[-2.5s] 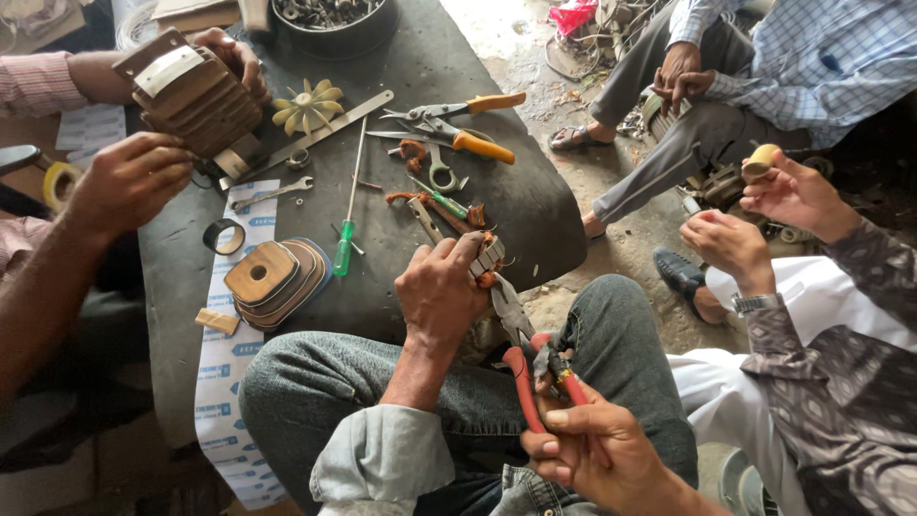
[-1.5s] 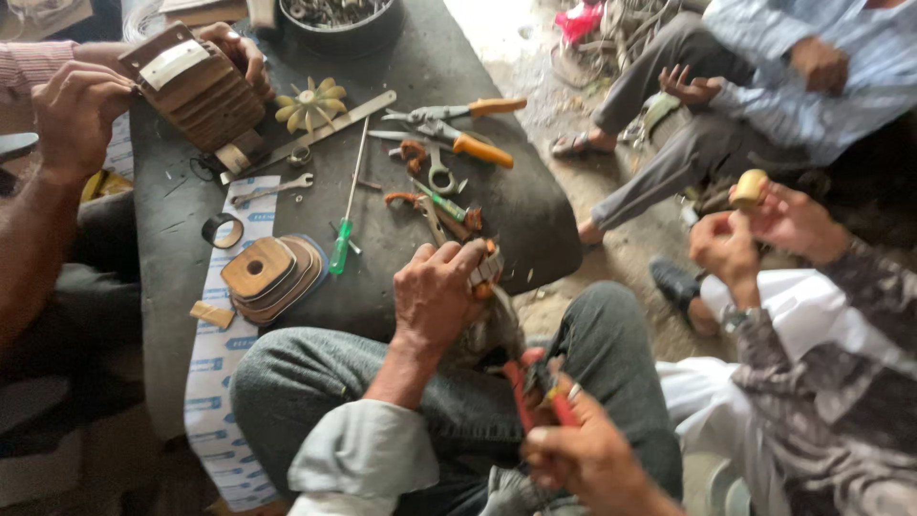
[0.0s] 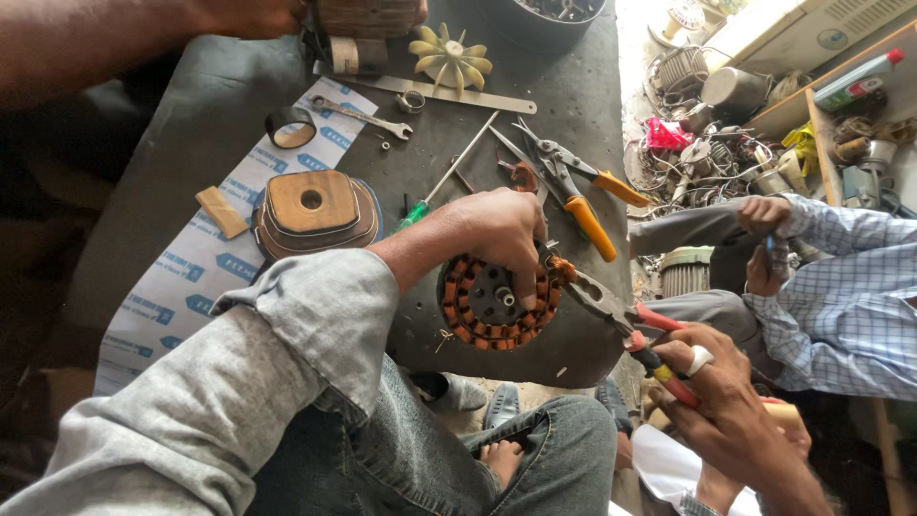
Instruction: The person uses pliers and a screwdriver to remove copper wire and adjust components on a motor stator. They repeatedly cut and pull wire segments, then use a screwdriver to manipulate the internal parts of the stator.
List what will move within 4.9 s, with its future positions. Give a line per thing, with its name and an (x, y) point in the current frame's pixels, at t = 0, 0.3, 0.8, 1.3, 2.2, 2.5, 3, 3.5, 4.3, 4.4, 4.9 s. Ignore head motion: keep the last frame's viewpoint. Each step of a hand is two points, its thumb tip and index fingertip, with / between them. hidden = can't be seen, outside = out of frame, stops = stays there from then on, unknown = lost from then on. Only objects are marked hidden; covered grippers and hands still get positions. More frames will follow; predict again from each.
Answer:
motor stator with copper windings: (497, 298) (498, 298) (493, 294) (491, 295) (476, 281) (477, 297) (485, 292) stops
red-handled pliers: (630, 327) (625, 326) (615, 344) (610, 348) (637, 346) (628, 321) (613, 302) (579, 308) stops
copper wire coil bundle: (563, 268) (566, 270) (555, 286) (547, 299) (591, 289) (587, 265) (578, 241) (561, 238) (592, 263) (593, 260) (615, 221)
left hand: (521, 305)/(525, 260) (521, 308)/(527, 259) (498, 291)/(523, 262) (498, 281)/(518, 269) (488, 284)/(521, 231) (537, 306)/(554, 221) (587, 239)/(577, 220) (561, 230)/(567, 224) (593, 247)/(600, 239) (596, 245)/(605, 234) (609, 230)/(611, 213)
right hand: (652, 391)/(646, 356) (654, 387)/(643, 348) (645, 399)/(621, 351) (665, 410)/(611, 357) (684, 418)/(652, 368) (677, 377)/(650, 341) (655, 363)/(647, 325) (586, 367)/(591, 338) (603, 268)/(609, 243) (610, 273)/(612, 253) (595, 267)/(622, 238)

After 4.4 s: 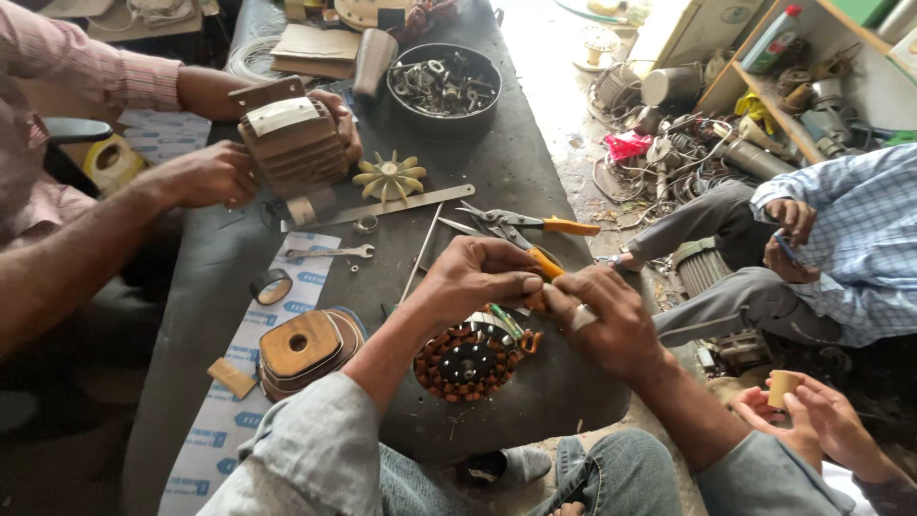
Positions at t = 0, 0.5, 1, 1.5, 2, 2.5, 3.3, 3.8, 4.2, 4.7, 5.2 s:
copper wire coil bundle: (536, 297) (535, 258) (550, 268) (527, 250) (516, 248) (523, 270) (510, 249) (478, 249) stops
small copper wire clump: (530, 341) (530, 341) (530, 341) (530, 341) (530, 341) (530, 341) (530, 341) (530, 341) (535, 338) (541, 333) (537, 305)
left hand: (529, 285)/(537, 269) (532, 270)/(530, 253) (543, 273)/(537, 258) (513, 266)/(519, 229) (496, 257)/(510, 243) (497, 272)/(523, 262) (494, 251)/(511, 239) (472, 251)/(472, 238) (466, 291)/(471, 280) (459, 252)/(456, 239) (455, 238)/(445, 226)
right hand: (553, 303)/(545, 286) (539, 302)/(552, 267) (557, 280)/(544, 274) (543, 256)/(536, 228) (521, 269)/(526, 221) (527, 283)/(519, 270) (522, 256)/(517, 254) (532, 354)/(539, 313) (540, 344)/(546, 314) (535, 344)/(546, 315) (546, 299)/(532, 279)

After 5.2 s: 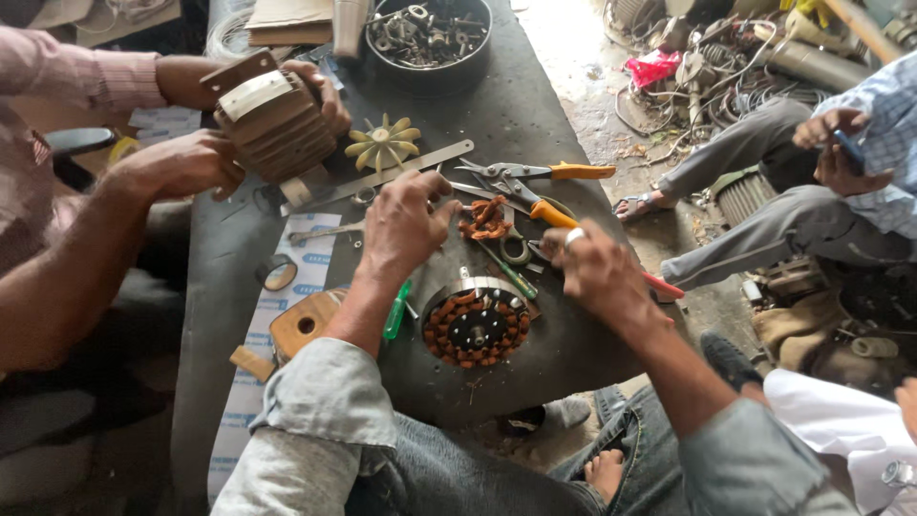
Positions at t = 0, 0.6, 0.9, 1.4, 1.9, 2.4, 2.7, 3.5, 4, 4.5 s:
motor stator with copper windings: (476, 324) (476, 324) (476, 325) (474, 311) (477, 303) (476, 313) (472, 310) (475, 307) (480, 310) (468, 325)
small copper wire clump: (551, 264) (546, 229) stops
left hand: (457, 205)/(446, 193) (452, 268)/(447, 247) (447, 306)/(454, 272) (462, 282)/(455, 257) (439, 273)/(437, 251) (451, 271)/(455, 247) (450, 265)/(461, 257) (458, 281)/(470, 254) (470, 289)/(476, 258) (463, 327)/(467, 298)
right hand: (564, 256)/(547, 237) (602, 413)/(600, 376) (573, 422)/(577, 379) (494, 399)/(484, 373) (583, 455)/(560, 426) (569, 340)/(573, 319) (560, 326)/(567, 315) (522, 300)/(520, 277) (528, 273)/(525, 267) (560, 279)/(555, 273)

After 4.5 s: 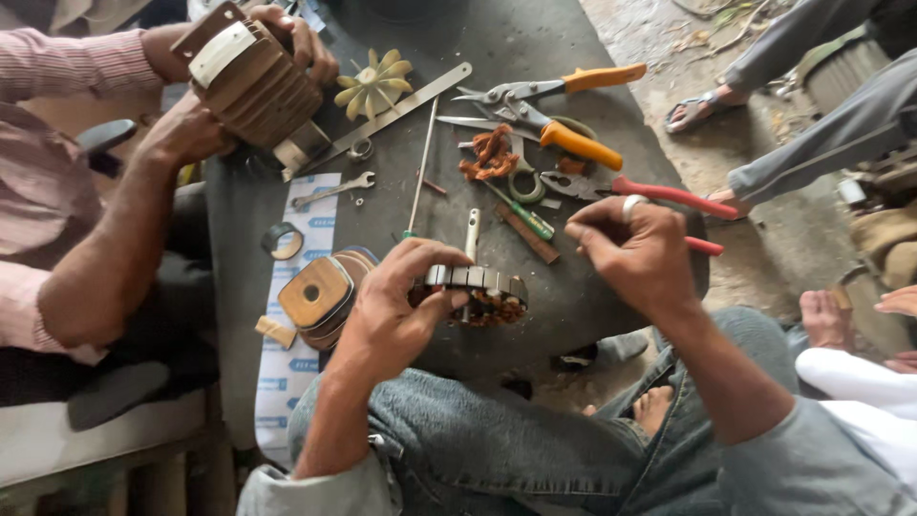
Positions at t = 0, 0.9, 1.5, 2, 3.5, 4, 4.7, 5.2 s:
motor stator with copper windings: (476, 292) (475, 320) (461, 296) (464, 289) (445, 294) (450, 295) (434, 296) (419, 271)
left hand: (461, 302)/(463, 268) (445, 373)/(465, 330) (467, 354)/(437, 272) (461, 346)/(434, 271) (455, 350)/(427, 271) (459, 355)/(432, 280) (450, 347)/(424, 270) (416, 312)/(398, 247)
right hand: (579, 227)/(572, 220) (513, 365)/(510, 285) (510, 335)/(510, 302) (519, 320)/(504, 310) (501, 337)/(516, 295) (516, 331)/(534, 260) (505, 324)/(512, 269) (448, 286)/(444, 239)

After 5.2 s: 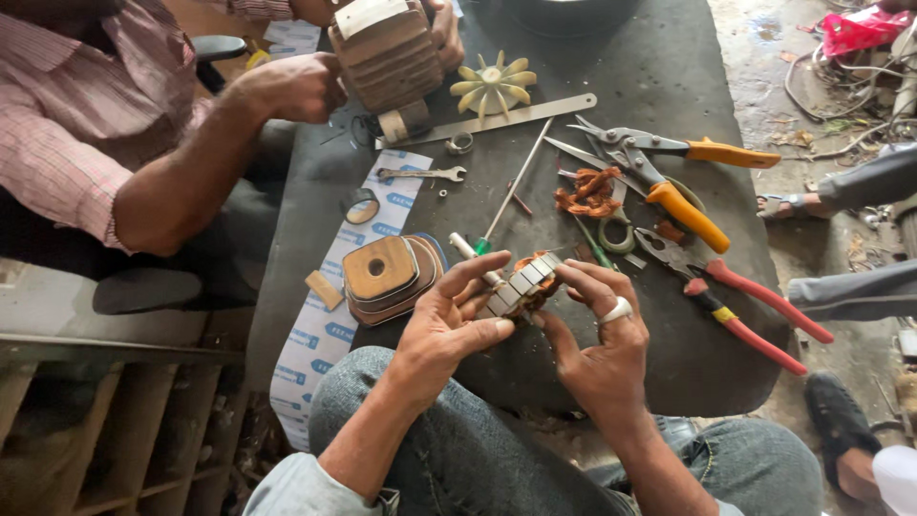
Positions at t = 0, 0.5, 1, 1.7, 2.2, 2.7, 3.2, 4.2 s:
motor stator with copper windings: (519, 288) (513, 287) (528, 307) (535, 318) (531, 317) (523, 317) (561, 341) (543, 313)
small green tester screwdriver: (593, 245) (593, 245) (593, 245) (593, 245) (593, 245) (608, 267) (725, 341) (681, 371)
left hand: (505, 329)/(504, 256) (496, 306)/(495, 247) (475, 297)/(494, 255) (468, 309)/(498, 262) (473, 318)/(499, 267) (488, 314)/(501, 269) (551, 394)/(539, 294) (566, 362)/(580, 341)
right hand: (539, 312)/(559, 267) (530, 297)/(551, 260) (518, 327)/(579, 255) (517, 346)/(602, 273) (526, 352)/(600, 276) (612, 298)/(632, 285) (770, 347)/(799, 335) (669, 377)/(723, 350)

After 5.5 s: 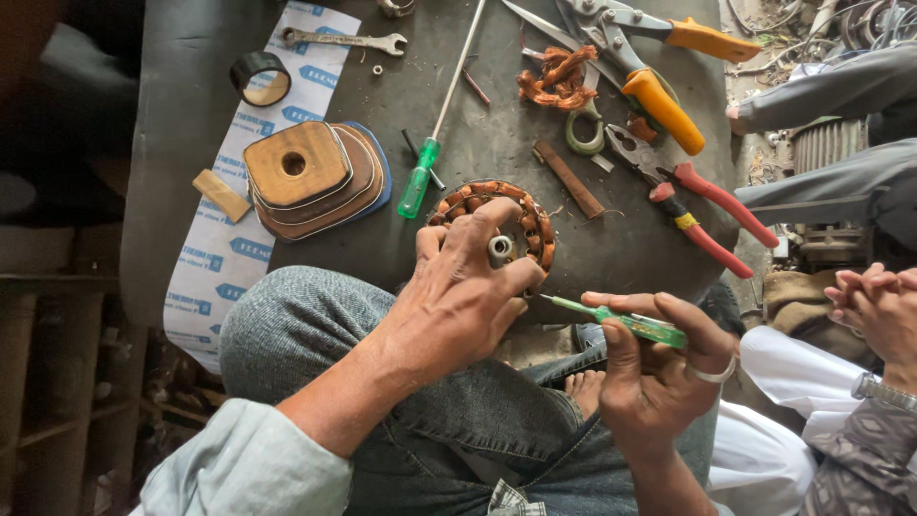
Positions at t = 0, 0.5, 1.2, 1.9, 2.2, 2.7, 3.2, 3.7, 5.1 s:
motor stator with copper windings: (491, 241) (503, 244) (506, 251) (506, 248) (506, 293) (509, 245) (526, 244) (531, 244) (522, 244)
small green tester screwdriver: (619, 320) (610, 349) (586, 346) (640, 404) outside (703, 281) (697, 264) (702, 241) (640, 233)
left hand: (520, 310)/(536, 279) (524, 313)/(525, 289) (523, 314)/(526, 295) (495, 317)/(549, 276) (508, 349)/(475, 250) (488, 220)/(510, 184) (492, 204)/(488, 173) (500, 204)/(488, 177) (504, 212)/(504, 191)
right hand: (608, 325)/(670, 300) (581, 350)/(636, 345) (548, 348)/(599, 352) (592, 379)/(613, 396) outside (661, 277)/(745, 261) (642, 276)/(723, 267) (635, 262)/(712, 257) (556, 241)/(565, 209)

